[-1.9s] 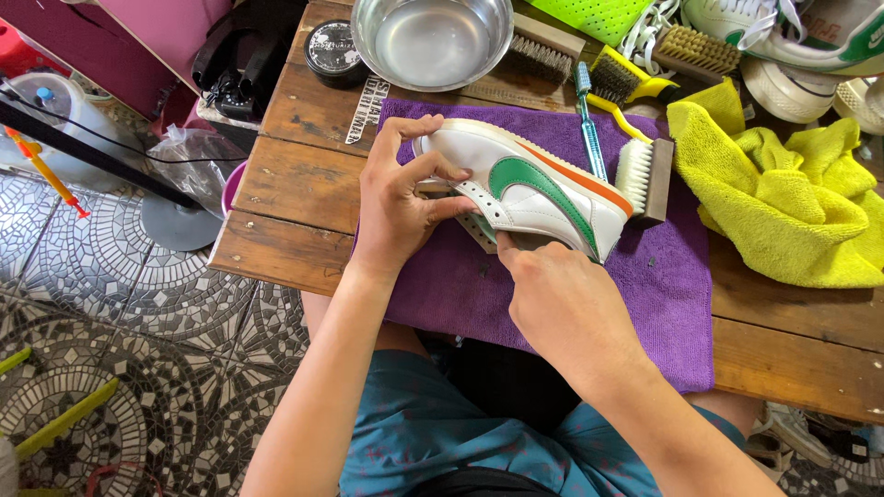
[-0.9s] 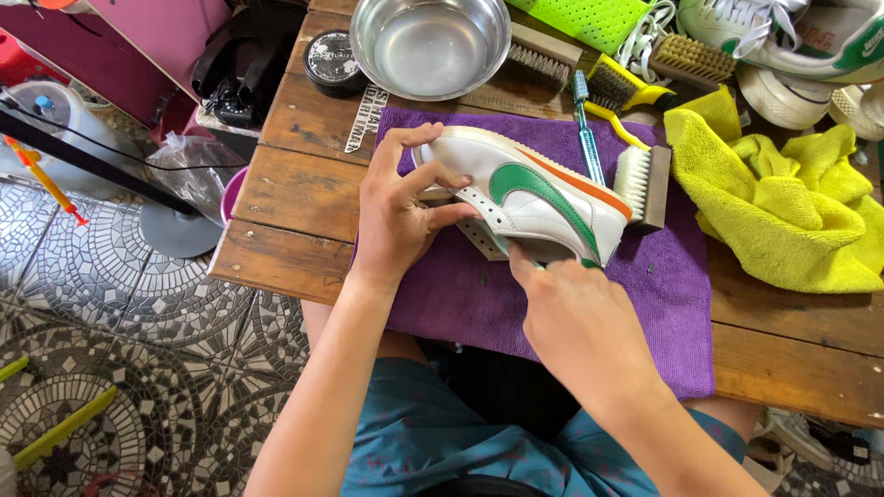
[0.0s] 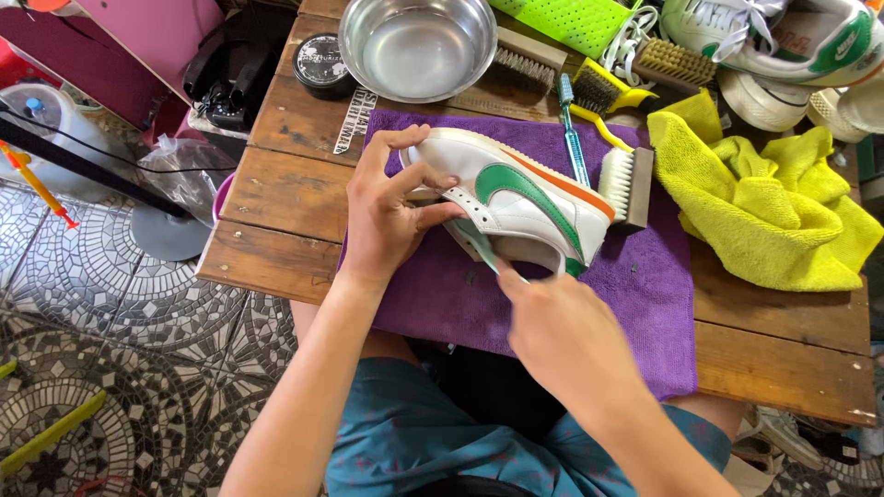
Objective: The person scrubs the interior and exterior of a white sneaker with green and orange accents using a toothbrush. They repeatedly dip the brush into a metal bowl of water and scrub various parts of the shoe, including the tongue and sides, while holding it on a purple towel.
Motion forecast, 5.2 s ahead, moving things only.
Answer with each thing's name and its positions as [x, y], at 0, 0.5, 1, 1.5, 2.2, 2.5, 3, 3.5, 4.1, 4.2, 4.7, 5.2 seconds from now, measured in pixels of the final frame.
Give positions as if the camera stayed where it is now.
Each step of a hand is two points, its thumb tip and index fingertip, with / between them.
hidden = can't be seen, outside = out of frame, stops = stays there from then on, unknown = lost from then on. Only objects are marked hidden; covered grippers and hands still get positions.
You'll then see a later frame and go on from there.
mint green long-handled brush: [493, 262] [505, 280] [478, 243] [513, 290] [487, 268] [491, 264] [478, 245] [481, 254] [480, 245] [476, 239] [477, 240] [485, 252]
right hand: [543, 323]/[501, 275] [551, 328]/[511, 283] [511, 279]/[479, 262] [539, 339]/[517, 290] [524, 325]/[494, 270] [522, 305]/[493, 286] [522, 292]/[482, 248] [527, 301]/[487, 261] [522, 292]/[490, 246] [521, 280]/[482, 251] [518, 278]/[484, 244] [536, 305]/[490, 251]

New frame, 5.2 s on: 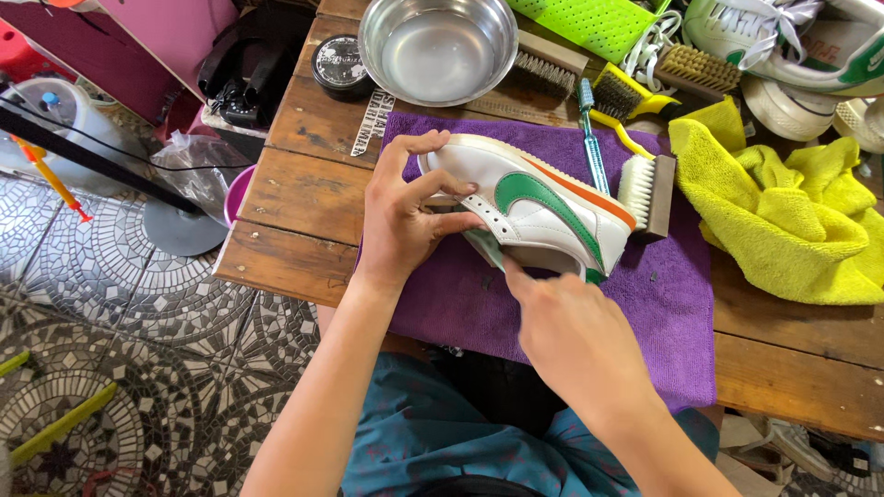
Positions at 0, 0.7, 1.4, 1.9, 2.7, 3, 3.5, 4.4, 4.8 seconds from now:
mint green long-handled brush: [499, 260] [488, 248] hidden hidden [525, 271] [505, 263] [519, 276] [493, 252] [529, 295]
right hand: [550, 315]/[503, 259] [519, 280]/[495, 272] [541, 294]/[497, 247] [526, 297]/[500, 250] [568, 329]/[532, 282] [551, 324]/[511, 262] [573, 333]/[525, 281] [526, 287]/[499, 282] [583, 347]/[537, 312]

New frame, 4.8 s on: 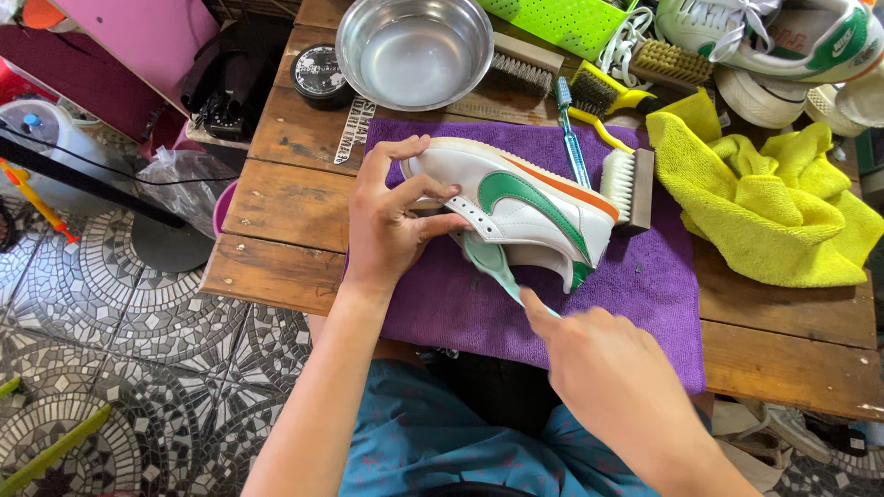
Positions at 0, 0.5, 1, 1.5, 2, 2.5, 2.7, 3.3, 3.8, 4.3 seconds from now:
mint green long-handled brush: [517, 291] [518, 286] [519, 281] [515, 286] [511, 277] [501, 270] [483, 247] [517, 292] [530, 300] [481, 248]
right hand: [571, 340]/[525, 308] [570, 331]/[523, 286] [577, 337]/[529, 284] [567, 334]/[522, 288] [563, 327]/[518, 290] [547, 318]/[506, 284] [526, 291]/[498, 280] [572, 341]/[524, 288] [570, 335]/[529, 297] [517, 278]/[494, 274]

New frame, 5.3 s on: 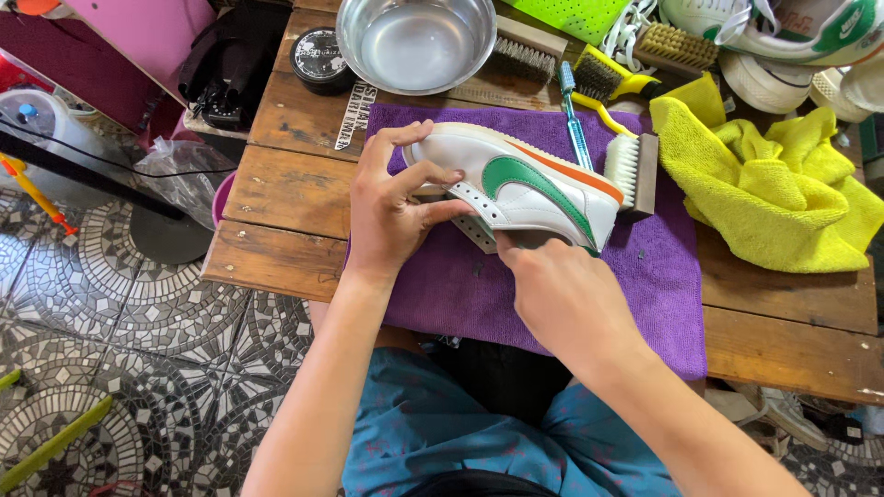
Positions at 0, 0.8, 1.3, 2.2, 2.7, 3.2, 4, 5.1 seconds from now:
white sneaker with green swoosh and orange stripe, unlaced: [517, 188] [516, 185] [524, 164] [523, 177] [522, 178] [521, 188] stops
mint green long-handled brush: hidden [529, 256] [524, 251] [553, 292] [555, 279] [540, 274] [534, 297] [494, 245]
left hand: [467, 205]/[454, 177] [474, 204]/[457, 174] [493, 164]/[466, 143] [484, 189]/[460, 163] [479, 194]/[459, 167] [474, 204]/[458, 173] [473, 206]/[456, 174] [474, 214]/[456, 178]
right hand: [538, 277]/[496, 234] [583, 308]/[540, 261] [558, 288]/[534, 264] [582, 336]/[555, 288] [594, 342]/[560, 281] [592, 339]/[548, 274] [586, 359]/[541, 293] [536, 293]/[500, 251]

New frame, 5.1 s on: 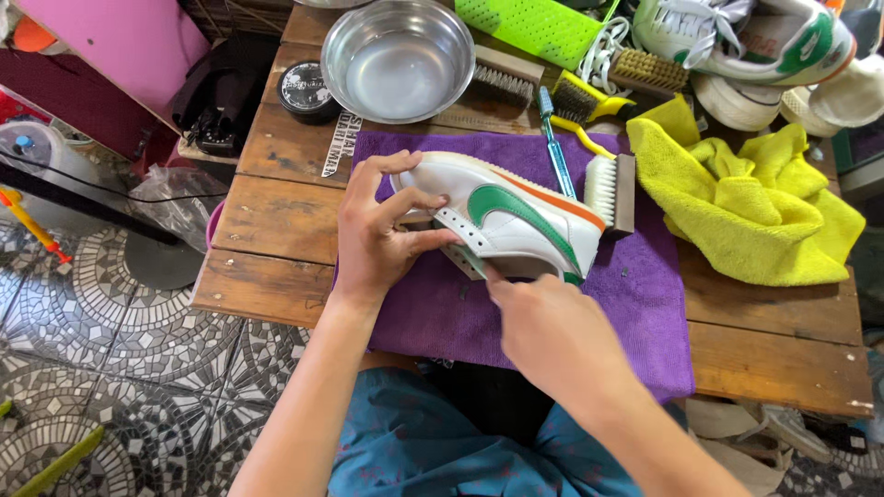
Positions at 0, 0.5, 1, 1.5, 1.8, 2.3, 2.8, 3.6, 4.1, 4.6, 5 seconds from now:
white sneaker with green swoosh and orange stripe, unlaced: [500, 215] [501, 212] [504, 213] [517, 236] [510, 223] [485, 203] [481, 196] [479, 186] [485, 188] [484, 182] [485, 179]
mint green long-handled brush: [479, 266] [498, 271] [570, 333] [562, 317] [557, 301] [530, 264] [516, 257] [522, 266] [495, 259] [545, 222] [551, 222]
left hand: [455, 238]/[438, 203] [460, 232]/[439, 200] [469, 235]/[442, 201] [517, 283]/[535, 181] [526, 259]/[503, 183] [537, 244]/[465, 174] [533, 230]/[463, 173] [524, 210]/[455, 169] [528, 223]/[463, 169] [521, 208]/[458, 168] [525, 211]/[465, 170]
right hand: [522, 314]/[486, 272] [548, 322]/[503, 272] [598, 381]/[574, 331] [593, 366]/[562, 317] [585, 354]/[556, 300] [558, 310]/[534, 261] [551, 303]/[524, 261] [558, 308]/[527, 271] [536, 285]/[498, 268] [535, 215]/[570, 218] [516, 217]/[553, 225]

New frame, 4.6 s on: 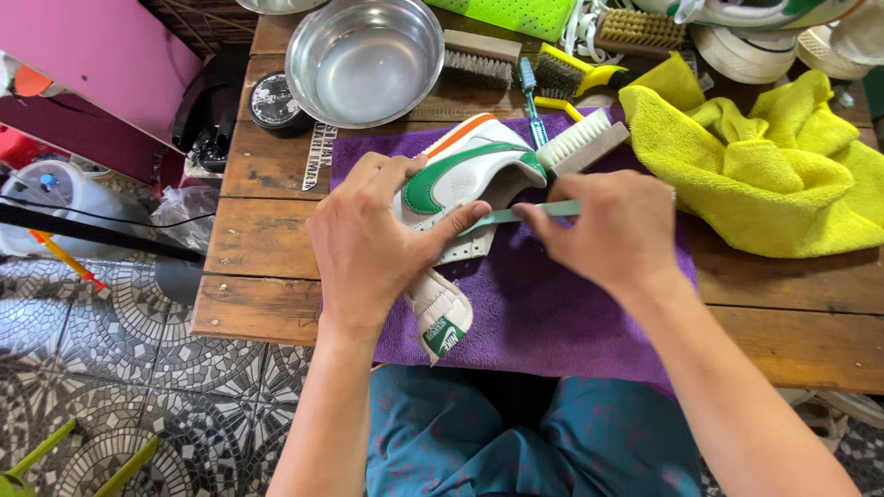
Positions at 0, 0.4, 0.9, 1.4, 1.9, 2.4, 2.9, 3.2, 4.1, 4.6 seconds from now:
mint green long-handled brush: [532, 211] [539, 210] [535, 219] [567, 191] [675, 142] [467, 64] [447, 61] [442, 64] [486, 77] [519, 85]
left hand: [489, 206]/[423, 170] [494, 210]/[429, 172] [490, 207]/[426, 173] [493, 215]/[424, 173] [491, 217]/[420, 164] [497, 229]/[419, 170] [494, 225]/[421, 169] [494, 227]/[419, 171] [499, 232]/[428, 158] [501, 232]/[427, 171]
right hand: [520, 205]/[559, 204] [501, 209]/[543, 212] [494, 212]/[549, 228] [525, 188]/[572, 190] [695, 167]/[696, 153] [509, 79]/[506, 90] [502, 84]/[493, 88] [490, 80]/[485, 79] [538, 101]/[527, 96] [571, 101]/[559, 107]

